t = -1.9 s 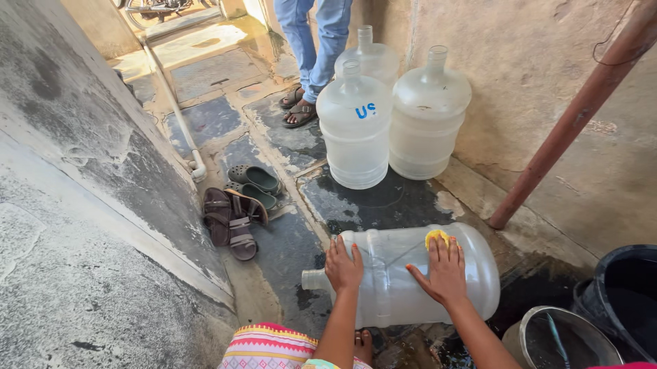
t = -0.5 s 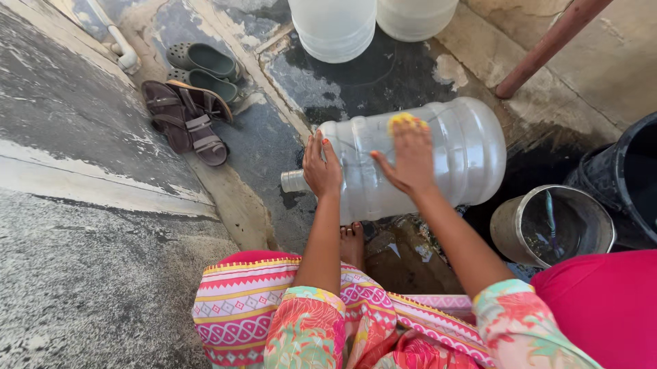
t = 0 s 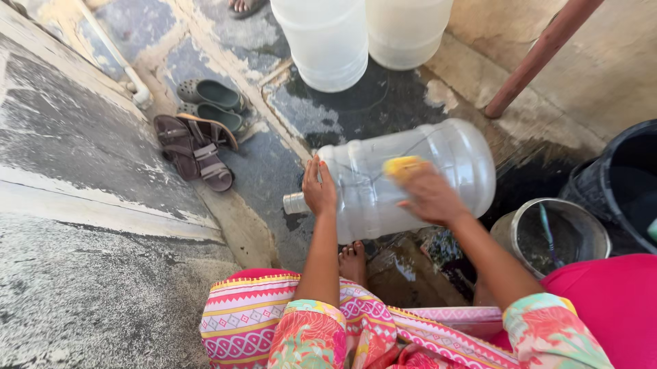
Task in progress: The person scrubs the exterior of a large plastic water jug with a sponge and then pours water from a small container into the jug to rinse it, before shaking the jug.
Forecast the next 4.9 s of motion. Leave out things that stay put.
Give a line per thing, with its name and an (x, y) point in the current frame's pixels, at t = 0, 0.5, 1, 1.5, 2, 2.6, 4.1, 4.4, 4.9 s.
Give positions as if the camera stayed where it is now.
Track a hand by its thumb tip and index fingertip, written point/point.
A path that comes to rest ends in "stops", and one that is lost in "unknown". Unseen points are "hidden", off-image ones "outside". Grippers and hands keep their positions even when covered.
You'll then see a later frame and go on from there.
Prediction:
large clear plastic water jug: (398, 181) (398, 198) stops
yellow sponge: (403, 167) (509, 170) (507, 171) (410, 175) (426, 172) (468, 160) (466, 154) stops
left hand: (323, 162)/(318, 155) (322, 181)/(314, 178) (343, 188)/(306, 184) (348, 180)/(316, 171) (335, 176)/(317, 169) stops
right hand: (397, 202)/(395, 168) (471, 168)/(500, 154) (466, 157)/(495, 154) (377, 203)/(397, 163) (402, 193)/(413, 157) (433, 179)/(456, 146) (429, 179)/(454, 146) (428, 179)/(453, 146) (422, 175)/(452, 145)

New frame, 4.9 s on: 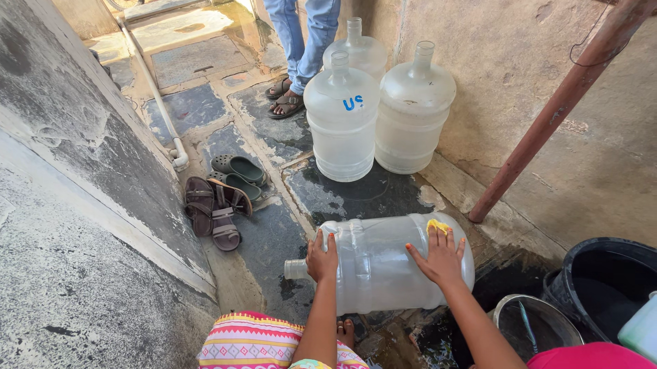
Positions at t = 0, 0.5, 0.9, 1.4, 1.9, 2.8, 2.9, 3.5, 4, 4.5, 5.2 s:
large clear plastic water jug: (390, 263) (385, 261) (386, 250) (389, 245) (391, 215) (453, 246) (455, 244) (422, 242) (422, 238) stops
yellow sponge: (438, 227) (361, 252) (476, 250) (466, 285) (458, 317) (450, 324) stops
white plastic mug: (641, 329) (641, 329) (641, 329) (641, 329) (641, 329) outside outside outside (597, 196) (474, 136) (449, 138)
left hand: (332, 236)/(320, 231) (330, 234)/(317, 229) (303, 242)/(288, 269) (307, 236)/(304, 240) (368, 184)/(341, 165) (467, 226)/(462, 194) (465, 228)/(462, 194) (443, 213)/(422, 180) (444, 205)/(420, 172) stops
right hand: (408, 247)/(434, 226) (364, 282)/(359, 255) (463, 241)/(474, 249) (493, 247)/(474, 253) (450, 276)/(462, 293) (634, 308)/(637, 299) (625, 309)/(623, 302) (629, 264)/(648, 264) (566, 222)/(569, 215) (479, 172)/(475, 164) (459, 164)/(456, 161)

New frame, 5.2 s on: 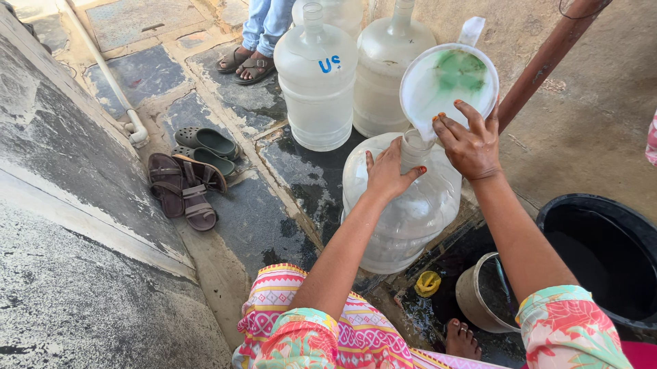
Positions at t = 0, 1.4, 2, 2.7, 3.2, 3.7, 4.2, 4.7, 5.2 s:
large clear plastic water jug: (400, 200) (401, 198) (398, 202) (398, 205) (387, 167) (449, 181) (439, 186) (393, 214) (472, 123)
white plastic mug: (450, 88) (445, 67) (593, 221) (597, 239) stops
left hand: (425, 171)/(404, 139) (430, 184)/(395, 144) (427, 176)/(390, 147) (424, 164)/(400, 140) (395, 136)/(369, 101) (443, 193)/(431, 154) (433, 204)/(423, 156) (372, 138)/(347, 121) (291, 141)/(301, 157)
right hand: (441, 125)/(438, 122) (442, 125)/(437, 111) (573, 238)/(580, 229) (498, 236)/(520, 216) (453, 217)/(430, 205) (472, 213)/(450, 203) (459, 205)/(440, 198) (455, 214)/(439, 215) (621, 128)/(612, 105)

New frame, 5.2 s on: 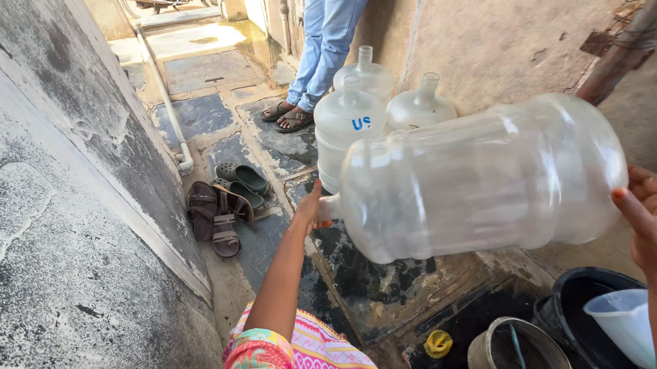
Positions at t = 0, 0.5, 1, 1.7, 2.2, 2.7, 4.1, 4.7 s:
large clear plastic water jug: (477, 180) (432, 257) (413, 205) (473, 187) (420, 229) (433, 216) (460, 168) (440, 199)
left hand: (317, 181)/(324, 196) (320, 218)/(316, 236) (285, 189)/(291, 211) (306, 183)/(306, 181) (297, 194)/(295, 206) (307, 186)/(310, 203) (298, 178)/(312, 191) (300, 178)/(302, 180)
right hand: (609, 197)/(605, 177) (521, 240)/(522, 246) (525, 232)/(526, 212) (592, 242)/(583, 208) (510, 242)/(516, 227) (547, 236)/(558, 217) (631, 202)/(592, 169) (549, 217)/(539, 213)

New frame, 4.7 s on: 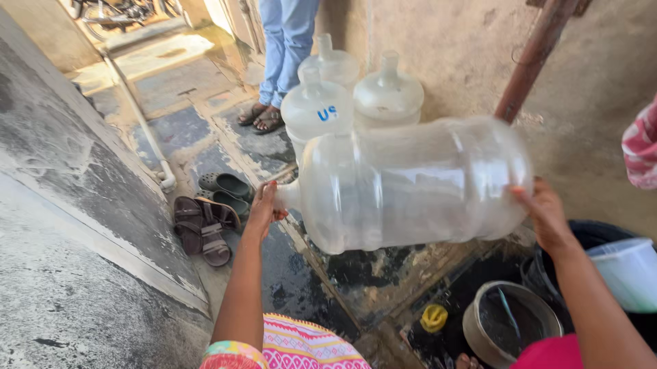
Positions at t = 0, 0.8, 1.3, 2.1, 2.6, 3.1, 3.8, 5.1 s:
large clear plastic water jug: (411, 186) (408, 206) (403, 206) (417, 183) (402, 192) (416, 206) (424, 174) (419, 227)
left hand: (271, 184)/(276, 185) (282, 192)/(282, 197) (276, 202)/(286, 218) (287, 194)/(302, 212) (261, 195)/(265, 198) (289, 200)/(296, 213) (284, 182)/(288, 186) (302, 203)/(304, 228)
right hand: (516, 188)/(510, 185) (516, 189)/(504, 191) (509, 186)/(494, 196) (590, 183)/(556, 170) (520, 199)/(507, 181) (545, 188)/(519, 187) (573, 184)/(534, 170) (513, 197)/(510, 210)

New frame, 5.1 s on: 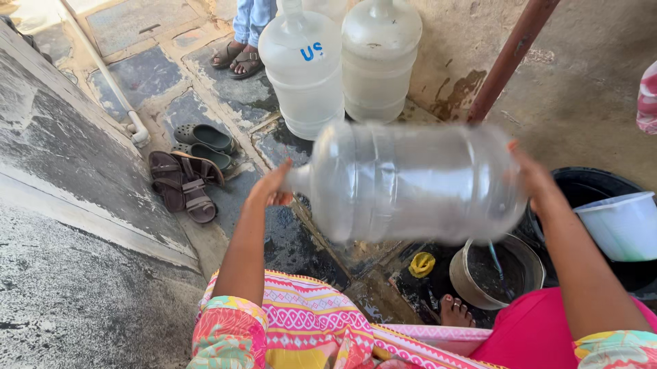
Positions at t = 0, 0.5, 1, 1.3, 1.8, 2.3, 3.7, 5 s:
large clear plastic water jug: (415, 182) (446, 89) (417, 198) (417, 146) (421, 143) (416, 120) (368, 220) (394, 124)
left hand: (289, 159)/(292, 185) (266, 140)/(281, 139) (295, 169)/(297, 188) (278, 148)/(275, 149) (280, 151)/(287, 159) (260, 136)/(257, 128) (372, 169)/(358, 117) (291, 147)/(263, 97)
right hand: (515, 148)/(509, 162) (652, 130)/(601, 107) (499, 154)/(499, 174) (514, 144)/(526, 132) (558, 133)/(531, 128) (548, 134)/(537, 125) (370, 180)/(390, 140) (510, 157)/(491, 155)

